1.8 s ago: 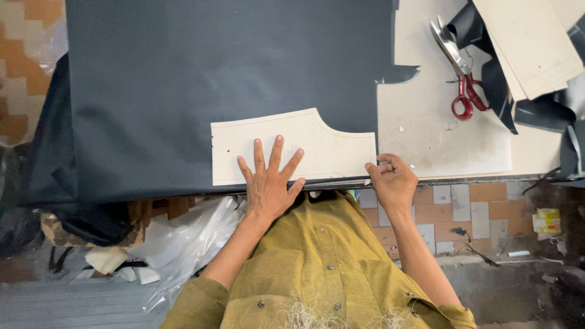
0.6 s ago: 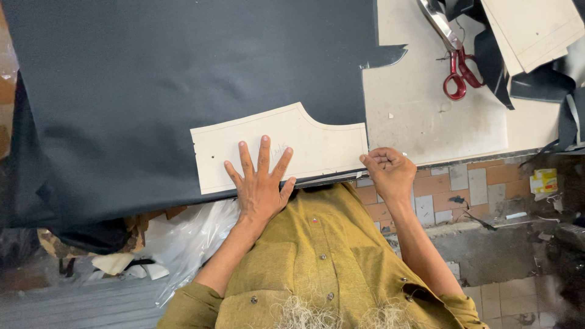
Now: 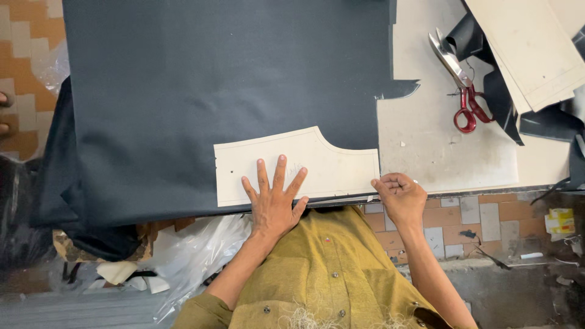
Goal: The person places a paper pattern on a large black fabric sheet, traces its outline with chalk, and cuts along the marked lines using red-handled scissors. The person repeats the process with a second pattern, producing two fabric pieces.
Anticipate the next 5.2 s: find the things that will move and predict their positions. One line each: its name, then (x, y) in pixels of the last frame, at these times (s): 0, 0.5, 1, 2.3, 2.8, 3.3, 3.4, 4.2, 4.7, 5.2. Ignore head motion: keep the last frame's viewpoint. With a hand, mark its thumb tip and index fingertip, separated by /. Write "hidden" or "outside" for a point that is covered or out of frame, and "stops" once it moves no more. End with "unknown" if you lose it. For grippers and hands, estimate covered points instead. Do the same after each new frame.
cream paper pattern with curved cutout: (296, 170) (298, 171) (297, 169) (308, 182) (304, 184) (299, 189) (299, 190) (288, 190) (281, 192) (281, 189)
pale blue tailor's chalk: hidden hidden hidden outside hidden hidden hidden (383, 202) (374, 209) (376, 206)
left hand: (307, 199)/(305, 169) (307, 200)/(305, 170) (310, 199)/(308, 171) (318, 210)/(314, 182) (316, 206)/(308, 183) (312, 215)/(309, 189) (311, 217)/(307, 190) (303, 215)/(299, 188) (320, 210)/(294, 177) (319, 208)/(292, 175)
right hand: (375, 181)/(380, 181) (375, 182)/(382, 182) (378, 182)/(384, 182) (541, 150)/(547, 150) unknown

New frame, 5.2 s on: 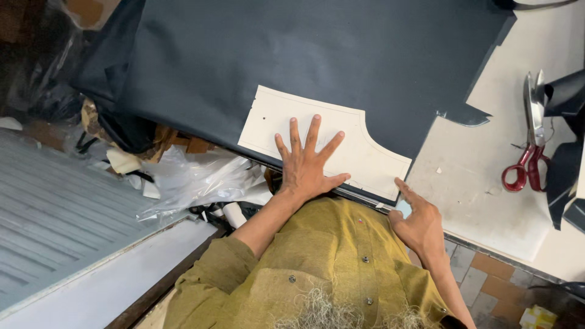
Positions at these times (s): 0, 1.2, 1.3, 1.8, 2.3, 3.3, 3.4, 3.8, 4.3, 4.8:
cream paper pattern with curved cutout: (323, 142) (321, 134) (321, 135) (326, 137) (324, 138) (328, 134) (329, 134) (330, 132) (319, 133) (320, 132)
pale blue tailor's chalk: (403, 207) (257, 75) (264, 79) (390, 96) (381, 106) (442, 155) (449, 167) (432, 178) (425, 158) (409, 201)
left hand: (347, 179)/(342, 134) (359, 168)/(347, 121) (359, 168)/(348, 120) (357, 170)/(347, 124) (356, 172)/(346, 125) (356, 173)/(351, 125) (356, 173)/(351, 126) (357, 171)/(352, 125) (377, 172)/(346, 125) (378, 174)/(347, 128)
right hand: (397, 213)/(399, 180) (271, 79)/(256, 70) (281, 81)/(264, 74) (402, 97)/(392, 84) (380, 105)/(389, 93) (454, 155)/(445, 149) (457, 159)/(449, 156) (431, 174)/(438, 167) (421, 155)/(430, 148) (407, 195)/(413, 185)

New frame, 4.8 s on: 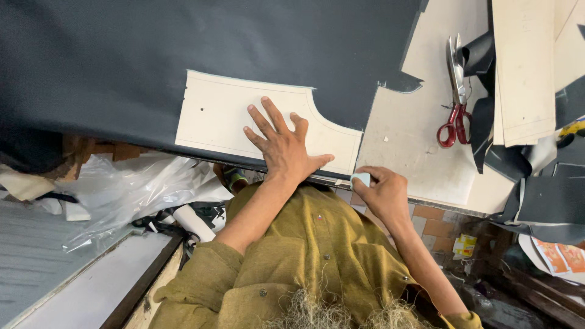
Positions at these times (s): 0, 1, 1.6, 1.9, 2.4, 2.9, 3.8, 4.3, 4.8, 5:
cream paper pattern with curved cutout: (267, 122) (261, 104) (271, 115) (268, 124) (266, 116) (274, 113) (267, 122) (261, 126) stops
pale blue tailor's chalk: (361, 180) (159, 143) (176, 44) (308, 67) (268, 141) (297, 157) (346, 182) (360, 161) stops
left hand: (330, 158)/(295, 115) (324, 144)/(282, 102) (330, 144)/(299, 107) (328, 150)/(293, 109) (279, 114)/(284, 101) (285, 107)/(276, 80) (289, 120)/(271, 88) (280, 148)/(287, 118) (289, 153)/(286, 116) (289, 151)/(287, 115)
right hand: (359, 175)/(363, 164) (168, 118)/(150, 136) (189, 32)/(173, 35) (304, 73)/(309, 55) (273, 148)/(274, 131) (209, 135)/(206, 126) (356, 185)/(347, 175) (342, 156)/(353, 140) (334, 157)/(348, 138) (334, 156)/(349, 137)

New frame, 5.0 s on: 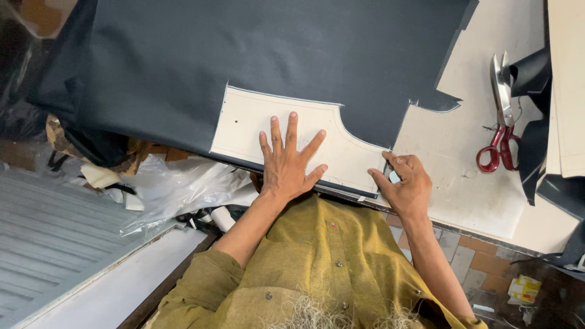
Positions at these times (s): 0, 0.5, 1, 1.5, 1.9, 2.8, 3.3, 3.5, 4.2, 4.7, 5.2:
cream paper pattern with curved cutout: (298, 141) (297, 141) (300, 141) (297, 141) (293, 140) (302, 142) (303, 141) (308, 142) (321, 138) (321, 144) (312, 142)
pale blue tailor's chalk: (393, 176) (394, 175) (397, 173) (396, 175) (398, 177) (399, 172) (401, 170) (396, 135) (245, 84) (346, 102) (410, 184)
right hand: (369, 173)/(385, 154) (370, 172)/(384, 152) (371, 170)/(385, 151) (372, 171)/(386, 153) (376, 172)/(391, 152) (372, 171)/(385, 152) (380, 167)/(393, 149) (382, 140)/(385, 118) (231, 89)/(223, 76) (347, 104)/(333, 96) (389, 176)/(401, 167)

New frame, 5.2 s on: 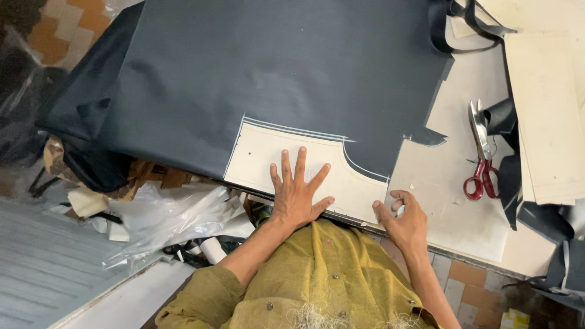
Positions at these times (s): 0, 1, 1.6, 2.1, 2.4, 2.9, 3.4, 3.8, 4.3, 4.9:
cream paper pattern with curved cutout: (306, 171) (534, 126) stops
pale blue tailor's chalk: (399, 210) (564, 241) (459, 210) stops
red-handled scissors: (484, 157) (484, 157) (491, 168) (494, 184) (467, 217) (433, 198) (429, 190) (428, 190) (427, 191) (410, 188)
left hand: (332, 198)/(326, 164) (342, 179)/(335, 151) (351, 187)/(340, 154) (360, 188)/(343, 151) (353, 183)/(337, 146) (346, 184)/(330, 148) (350, 183)/(335, 147) stops
right hand: (381, 202)/(391, 194) (557, 217)/(576, 230) (483, 197)/(505, 190) (513, 197)/(505, 202) (482, 231)/(474, 246) (463, 200)/(463, 222) (449, 204)/(465, 210) (446, 209)/(464, 210) (446, 214)/(467, 213) (417, 205)/(437, 210)

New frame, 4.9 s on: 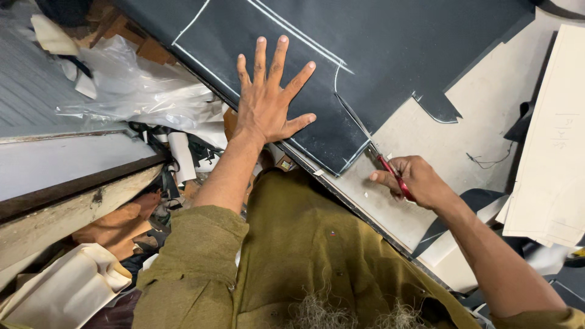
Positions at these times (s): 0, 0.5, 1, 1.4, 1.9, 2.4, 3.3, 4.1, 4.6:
red-handled scissors: (376, 154) (356, 133) (342, 136) (330, 125) (317, 128) (358, 116) (372, 98) (345, 81) (328, 65)
left hand: (314, 116)/(313, 63) (316, 115)/(311, 63) (314, 116)/(308, 62) (311, 113)/(308, 63) (292, 85)/(307, 65) (307, 116)/(308, 66) (314, 124)/(311, 71) (313, 124)/(287, 59) (312, 123)/(285, 58)
right hand: (370, 176)/(388, 189) (350, 164)/(357, 177) (339, 168)/(338, 180) (320, 147)/(320, 172) (304, 144)/(296, 165) (368, 137)/(363, 157) (380, 133)/(405, 134) (344, 113)/(373, 114) (324, 100)/(353, 100)

